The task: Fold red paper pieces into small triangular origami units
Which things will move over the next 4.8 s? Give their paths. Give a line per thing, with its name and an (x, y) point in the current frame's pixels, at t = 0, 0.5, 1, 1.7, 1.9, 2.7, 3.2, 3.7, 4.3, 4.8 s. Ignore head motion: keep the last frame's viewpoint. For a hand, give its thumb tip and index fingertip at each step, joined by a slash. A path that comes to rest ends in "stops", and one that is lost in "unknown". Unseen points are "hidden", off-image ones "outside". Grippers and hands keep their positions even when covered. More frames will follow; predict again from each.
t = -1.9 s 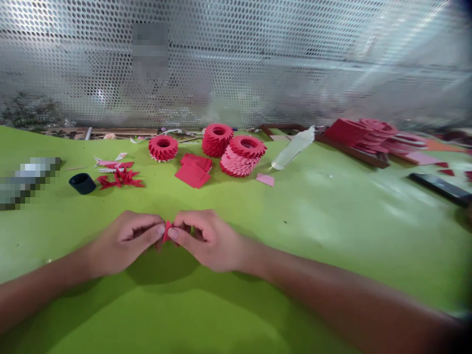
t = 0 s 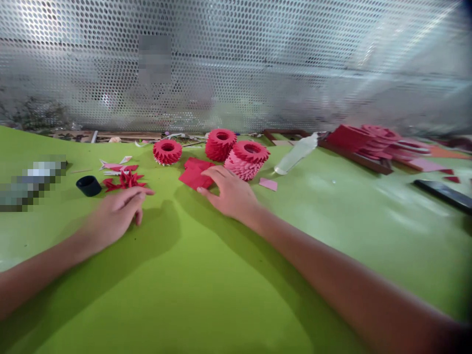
red paper piece: (195, 178) (182, 191) (177, 204) (169, 221) (170, 229) (172, 229) (171, 226) stops
red paper piece: hidden hidden (181, 192) (193, 188) stops
left hand: (146, 194)/(150, 197) (160, 215)/(163, 208) (166, 226)/(171, 211) (170, 226)/(169, 211) (171, 233)/(167, 226) (169, 226)/(173, 224) (169, 226)/(175, 223) (169, 225)/(174, 224) (170, 231)/(177, 229) (167, 233)/(176, 229)
right hand: (201, 188)/(202, 175) (190, 204)/(185, 193) (188, 208)/(183, 192) (178, 236)/(175, 214) (174, 235)/(178, 229) (179, 229)/(176, 227) (180, 226)/(176, 222) (174, 234)/(176, 227) (174, 236)/(183, 246) (174, 235)/(183, 245)

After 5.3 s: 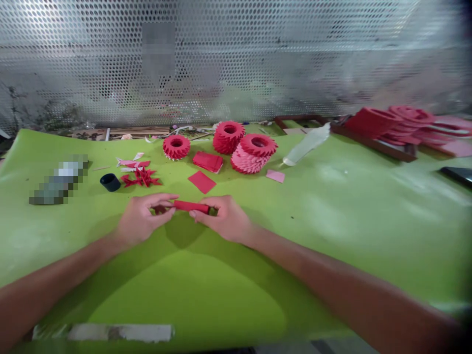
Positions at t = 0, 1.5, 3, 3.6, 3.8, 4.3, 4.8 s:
red paper piece: (190, 206) (186, 235) (183, 247) (186, 228) (187, 225) (185, 221) (185, 221)
left hand: (178, 210)/(181, 199) (183, 217)/(177, 223) (185, 231)/(183, 235) (184, 224)/(186, 228) (185, 227)/(188, 227) (184, 222)/(186, 223) (182, 222)/(187, 222)
right hand: (188, 215)/(194, 222) (192, 232)/(183, 229) (187, 256)/(185, 255) (189, 227)/(192, 233) (190, 224)/(194, 231) (187, 222)/(191, 226) (190, 220)/(195, 226)

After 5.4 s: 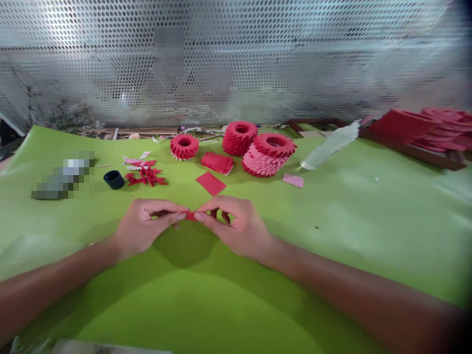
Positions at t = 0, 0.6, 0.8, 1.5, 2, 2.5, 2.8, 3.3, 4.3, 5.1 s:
red paper piece: (190, 215) (194, 224) (193, 226) (192, 223) (193, 223) (191, 219) (191, 219) (192, 228) (194, 246) (192, 238)
left hand: (183, 216)/(188, 214) (188, 223)/(191, 227) (188, 227)/(191, 231) (185, 222)/(186, 229) (189, 221)/(190, 227) (187, 214)/(185, 225) (187, 214)/(186, 224) (187, 220)/(191, 229) (191, 247)/(181, 247) (186, 226)/(191, 234)
right hand: (195, 215)/(195, 217) (195, 218)/(196, 220) (194, 222)/(197, 225) (195, 219)/(194, 221) (198, 218)/(197, 223) (198, 214)/(195, 223) (197, 214)/(197, 222) (201, 220)/(198, 226) (192, 235)/(200, 242) (202, 231)/(200, 236)

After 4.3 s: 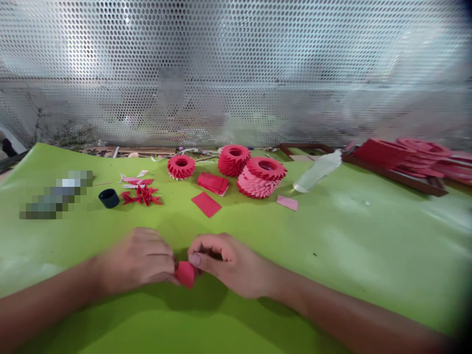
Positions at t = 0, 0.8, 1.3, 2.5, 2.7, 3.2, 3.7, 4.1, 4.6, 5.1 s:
red paper piece: (185, 273) (183, 264) (185, 258) (186, 246) (185, 249) (183, 256) (189, 247) stops
left hand: (181, 275)/(171, 274) (177, 250)/(182, 259) (179, 250)/(183, 257) (181, 245)/(174, 257) (186, 247)/(178, 257) (188, 271)/(177, 268) (179, 265)/(187, 249) (179, 268)/(191, 257) (181, 273)/(193, 252) (183, 275)/(194, 255)
right hand: (183, 260)/(192, 269) (194, 256)/(192, 261) (196, 252)/(193, 257) (192, 242)/(192, 240) (185, 262)/(185, 240) (189, 263)/(180, 257) (202, 250)/(193, 248) (199, 252)/(196, 251) (193, 240)/(199, 241) (193, 240)/(198, 240)

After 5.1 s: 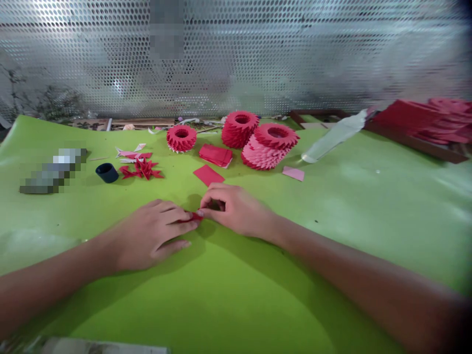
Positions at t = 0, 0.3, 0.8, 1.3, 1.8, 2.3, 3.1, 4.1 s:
red paper piece: (195, 216) (196, 217) (198, 215) (195, 216) (187, 204) (189, 225) (189, 228) (191, 230)
left hand: (189, 242)/(199, 225) (188, 241)/(197, 223) (188, 242)/(198, 226) (184, 231)/(190, 219) (191, 211)/(184, 224) (191, 220)/(181, 232) (188, 214)/(182, 231) (188, 218)/(185, 230)
right hand: (198, 211)/(202, 211) (198, 211)/(203, 211) (197, 214)/(201, 207) (198, 217)/(201, 211) (189, 220)/(194, 217) (201, 219)/(194, 222) (190, 223)/(194, 230) (189, 227)/(195, 232)

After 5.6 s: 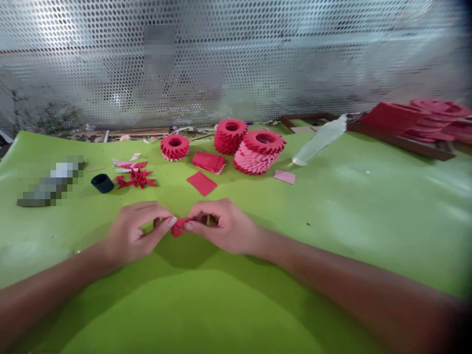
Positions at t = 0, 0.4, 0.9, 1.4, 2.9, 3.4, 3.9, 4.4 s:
red paper piece: (180, 226) (183, 214) (179, 214) (176, 220) (175, 218) (173, 218) (182, 215) (182, 212)
left hand: (173, 218)/(173, 228) (178, 213)/(176, 225) (176, 220)/(179, 219) (174, 225)/(176, 219) (172, 220)/(175, 216) (173, 224)/(176, 218) (181, 220)/(177, 223) (180, 218)/(173, 236)
right hand: (182, 224)/(186, 229) (186, 225)/(190, 226) (185, 226)/(187, 226) (182, 235)/(179, 230) (185, 229)/(177, 222) (184, 222)/(179, 218) (182, 221)/(180, 199) (179, 224)/(175, 209)

